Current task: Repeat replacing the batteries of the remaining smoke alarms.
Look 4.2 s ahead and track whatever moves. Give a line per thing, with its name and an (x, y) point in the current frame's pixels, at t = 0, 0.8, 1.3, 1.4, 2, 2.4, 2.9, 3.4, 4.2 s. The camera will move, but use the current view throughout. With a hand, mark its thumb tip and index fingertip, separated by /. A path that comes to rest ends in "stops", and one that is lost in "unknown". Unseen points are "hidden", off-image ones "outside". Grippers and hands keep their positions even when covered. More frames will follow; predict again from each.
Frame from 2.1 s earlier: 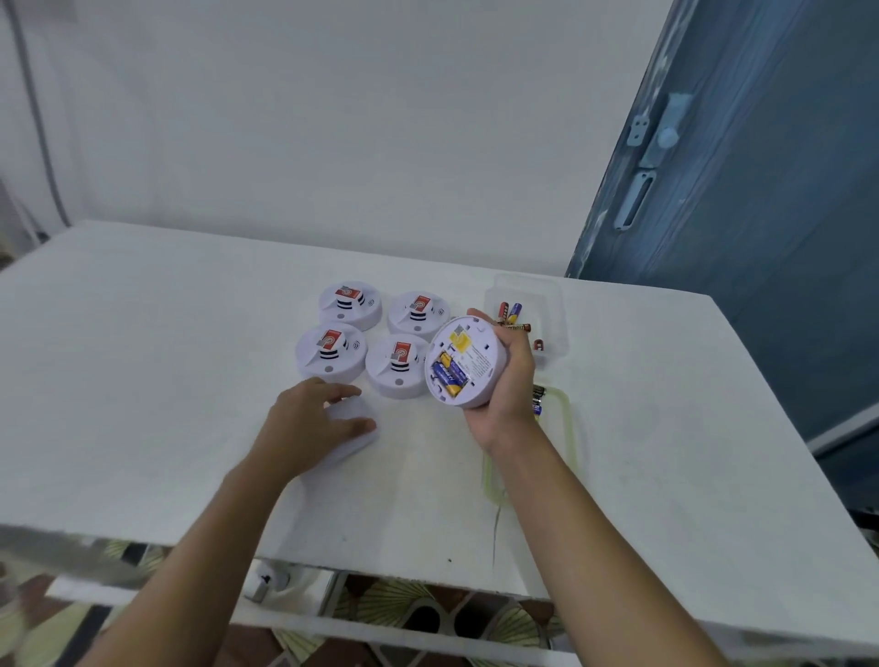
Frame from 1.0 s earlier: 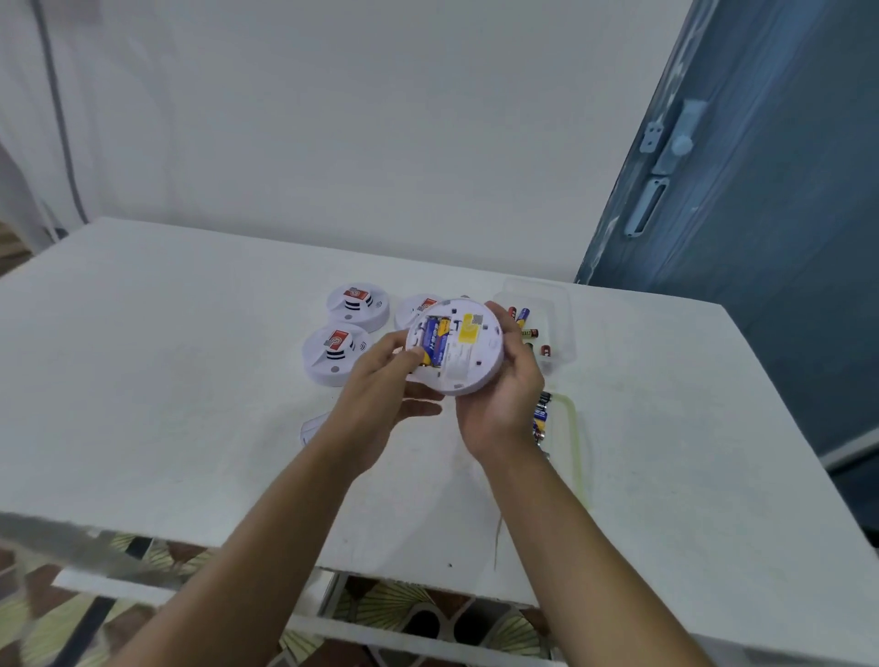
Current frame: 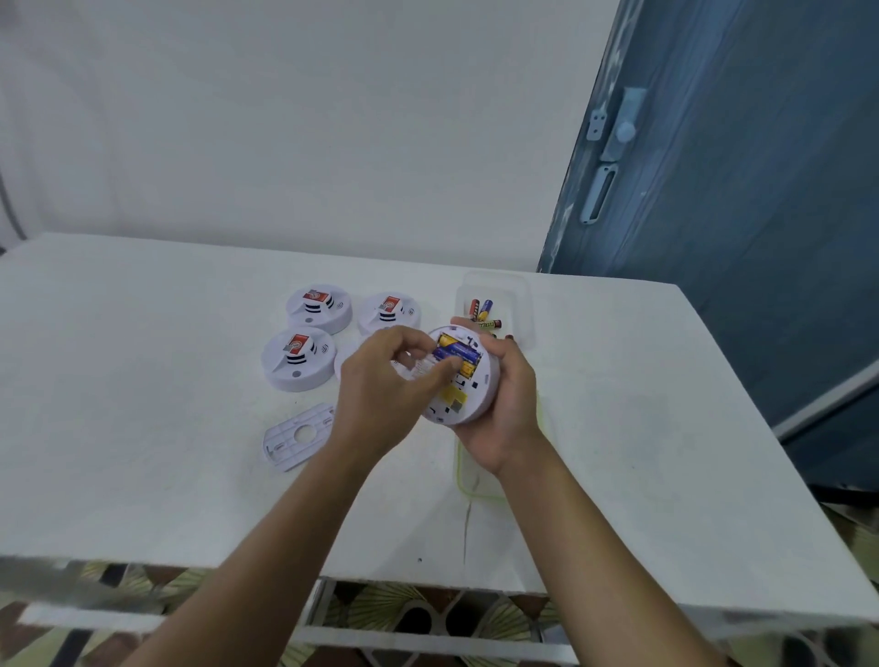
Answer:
round white smoke alarm: (457, 374) (466, 377) (466, 379) (466, 378) (475, 380) (495, 377) (543, 380) (542, 384) (559, 399)
blue and yellow AA battery: (455, 360) (461, 365) (461, 364) (461, 364) (472, 365) (483, 371) (496, 451) (505, 468) (502, 467)
blue and yellow AA battery: (460, 348) (466, 352) (466, 357) (466, 357) (476, 358) (491, 359) (546, 358) (547, 364) (559, 377)
left hand: (457, 359)/(433, 347) (468, 374)/(445, 352) (470, 373)/(455, 380) (470, 373)/(455, 386) (468, 370)/(467, 380) (475, 373)/(482, 367) (480, 449)/(499, 435) (497, 466)/(502, 450) (557, 386)/(545, 363)
right hand: (474, 339)/(451, 324) (476, 348)/(459, 325) (472, 358)/(455, 333) (470, 358)/(454, 334) (480, 349)/(469, 331) (496, 352)/(482, 330) (546, 354)/(538, 334) (548, 358)/(540, 339) (572, 372)/(555, 351)

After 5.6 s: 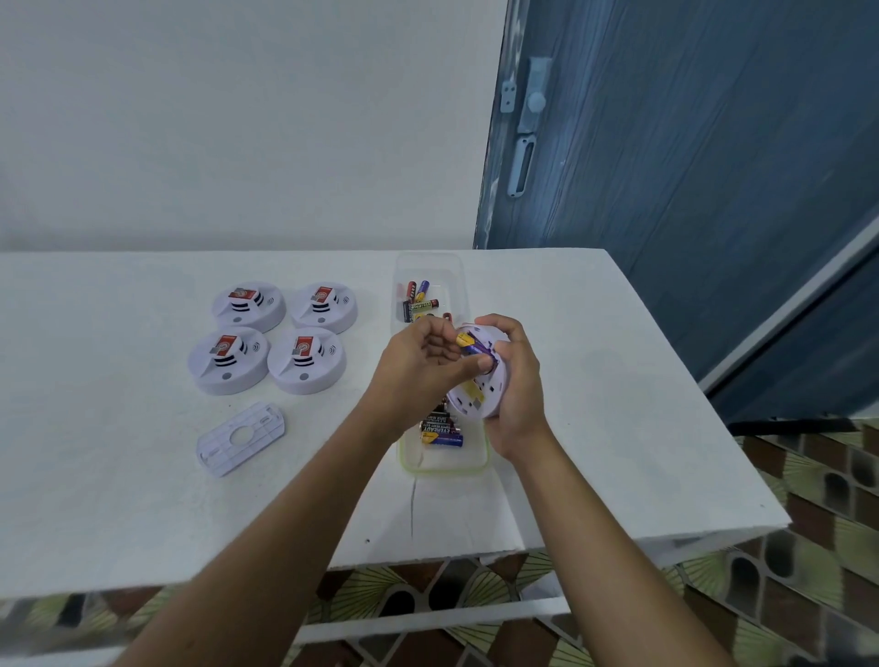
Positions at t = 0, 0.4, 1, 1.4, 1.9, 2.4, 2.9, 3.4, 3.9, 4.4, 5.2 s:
round white smoke alarm: (478, 371) (478, 366) (508, 365) (506, 355) (502, 319) (508, 303) (501, 299) (505, 301) (511, 303) (502, 305) (486, 309)
blue and yellow AA battery: (475, 349) (470, 338) (464, 384) (456, 409) (456, 402) stops
blue and yellow AA battery: hidden hidden hidden hidden hidden hidden (424, 321) (432, 311) (441, 301) (451, 289) (446, 251)
left hand: (487, 363)/(461, 346) (474, 336)/(455, 329) (471, 390)/(461, 380) (469, 383)/(452, 378) (431, 295)/(437, 292) (425, 299)/(429, 303) (418, 272)/(427, 286) (421, 317)/(420, 303) (423, 313)/(423, 307) (452, 284)/(451, 275) (435, 243)/(437, 222)
right hand: (488, 343)/(469, 325) (487, 336)/(473, 320) (518, 338)/(508, 323) (519, 329)/(508, 312) (522, 296)/(512, 278) (527, 280)/(516, 265) (520, 276)/(509, 261) (524, 279)/(512, 263) (530, 280)/(516, 264) (522, 278)/(509, 264) (519, 281)/(486, 264)

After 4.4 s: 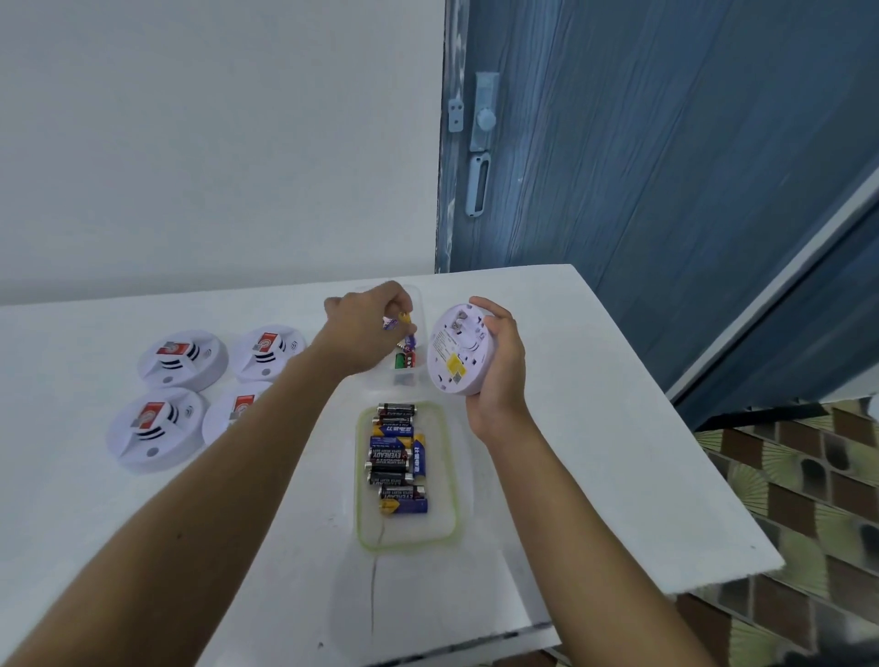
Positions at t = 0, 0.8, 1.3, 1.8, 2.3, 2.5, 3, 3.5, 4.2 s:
round white smoke alarm: (460, 349) (443, 358) (438, 364) (436, 361) (437, 367) (435, 368) (443, 353) (467, 352) (463, 345)
blue and yellow AA battery: (407, 330) (388, 303) (379, 305) (397, 332) (443, 347) (445, 348) (454, 342) (475, 328) (474, 324)
left hand: (408, 324)/(405, 313) (375, 293)/(376, 269) (364, 296)/(353, 298) (390, 336)/(368, 333) (433, 338)/(428, 333) (440, 340)/(431, 336) (444, 357)/(439, 333) (382, 307)/(397, 306) (385, 324)/(392, 324)
right hand: (480, 319)/(465, 303) (476, 325)/(439, 307) (481, 330)/(434, 306) (463, 337)/(430, 299) (463, 343)/(424, 308) (462, 346)/(422, 308) (466, 330)/(434, 306) (486, 317)/(466, 310) (491, 316)/(462, 304)

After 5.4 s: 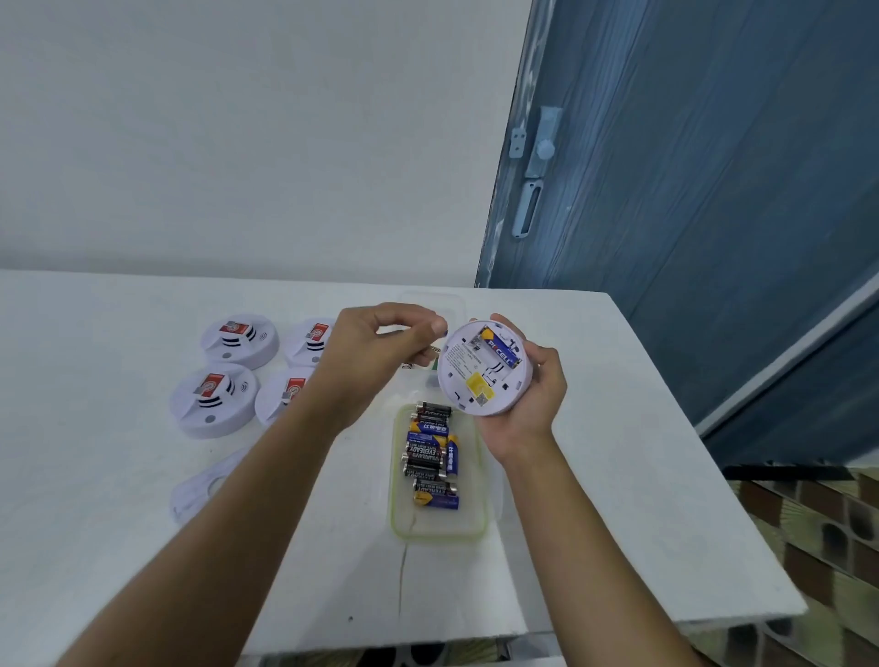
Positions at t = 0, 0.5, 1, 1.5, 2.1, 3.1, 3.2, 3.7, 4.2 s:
round white smoke alarm: (485, 367) (481, 362) (476, 357) (466, 363) (453, 371) (337, 379) (331, 382) (340, 392) (357, 386)
white plastic mounting plate: (200, 490) (200, 490) (200, 490) (200, 490) (200, 490) (212, 488) (212, 485) (207, 416) (242, 381)
blue and yellow AA battery: (501, 347) (494, 343) (486, 338) (475, 343) (460, 348) (349, 353) (344, 357) (353, 365) (366, 359)
blue and yellow AA battery: (430, 344) (452, 347) (475, 354) (465, 353) (452, 360) (346, 365) (341, 369) (349, 376) (362, 373)
left hand: (436, 326)/(442, 324) (444, 351)/(457, 336) (476, 380)/(481, 356) (475, 376)/(475, 357) (462, 373)/(440, 374) (251, 498)/(247, 441) (247, 492)/(245, 445) (212, 378)/(238, 397) (322, 381)/(283, 317)
right hand: (517, 343)/(488, 320) (515, 341)/(485, 312) (505, 338)/(479, 309) (494, 342)/(470, 317) (477, 345)/(454, 328) (368, 345)/(329, 336) (363, 347)/(323, 341) (370, 354)/(332, 344) (384, 350)/(345, 336)

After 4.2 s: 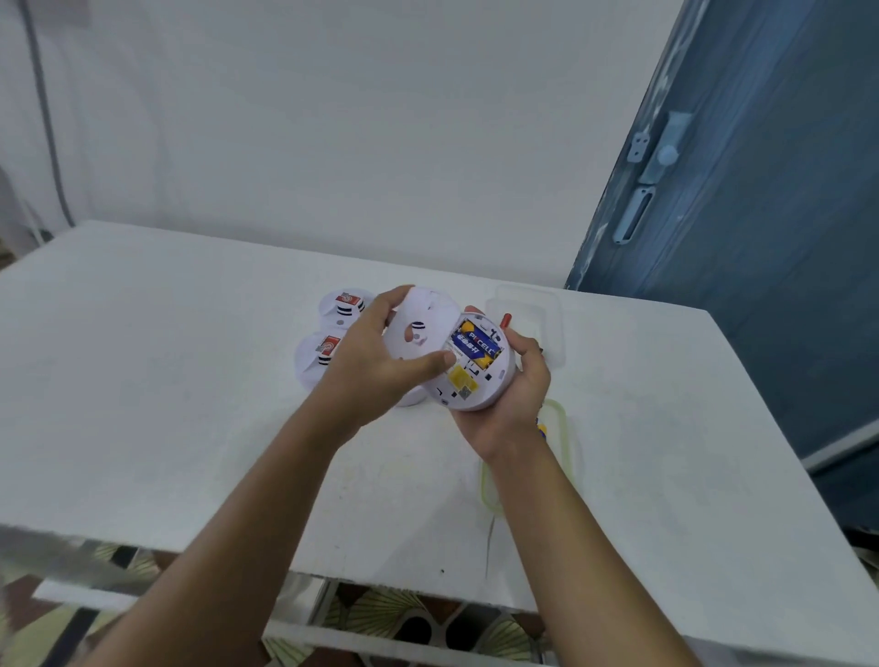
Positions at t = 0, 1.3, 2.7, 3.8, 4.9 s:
round white smoke alarm: (470, 362) (482, 352) (488, 357) (474, 355) (440, 338)
white plastic mounting plate: (419, 331) (472, 347) (481, 352) (469, 343) hidden
left hand: (449, 350)/(417, 290) (496, 367)/(463, 311) (496, 375)/(471, 314) (478, 350)/(465, 319) (390, 307)/(416, 314)
right hand: (499, 332)/(465, 314) (512, 320)/(480, 301) (514, 323)/(468, 318) (508, 312)/(452, 314) (477, 321)/(457, 326)

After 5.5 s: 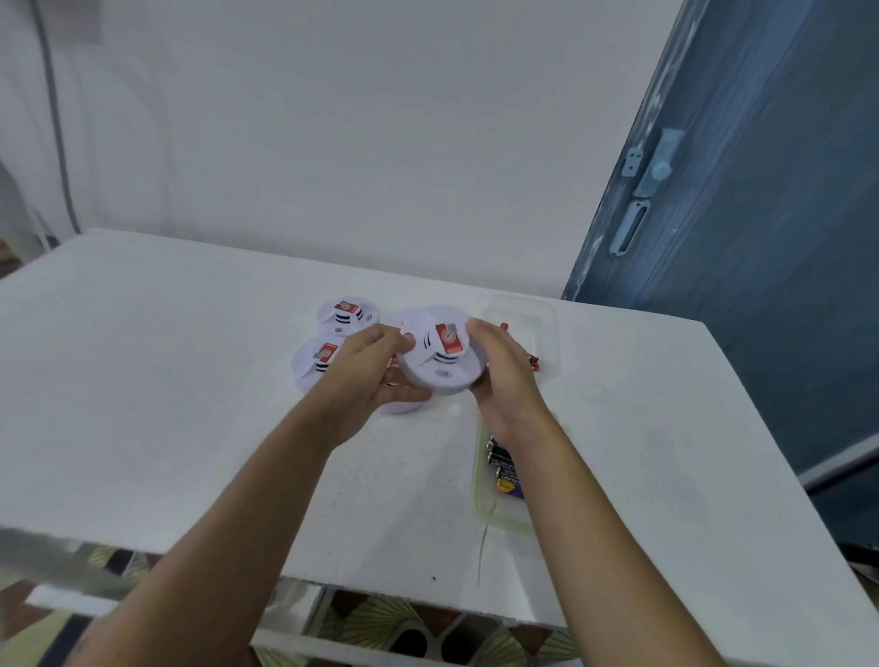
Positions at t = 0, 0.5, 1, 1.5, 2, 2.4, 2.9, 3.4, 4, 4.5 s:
round white smoke alarm: (442, 349) (438, 335) (421, 322) (425, 321) (425, 322) (425, 323) (410, 321) (285, 313) (250, 319) (256, 320)
left hand: (410, 343)/(417, 345) (413, 354)/(401, 324) (400, 348)/(385, 297) (405, 349)/(388, 297) (405, 350)/(388, 297) (405, 351)/(388, 297) (387, 339)/(377, 299) (249, 312)/(259, 300) (244, 329)/(230, 324) (249, 327)/(231, 332)
right hand: (463, 324)/(456, 327) (458, 309)/(461, 307) (447, 326)/(452, 300) (451, 326)/(455, 298) (451, 327)/(454, 298) (450, 328)/(453, 299) (436, 326)/(442, 299) (315, 313)/(318, 296) (269, 297)/(265, 304) (271, 298)/(269, 302)

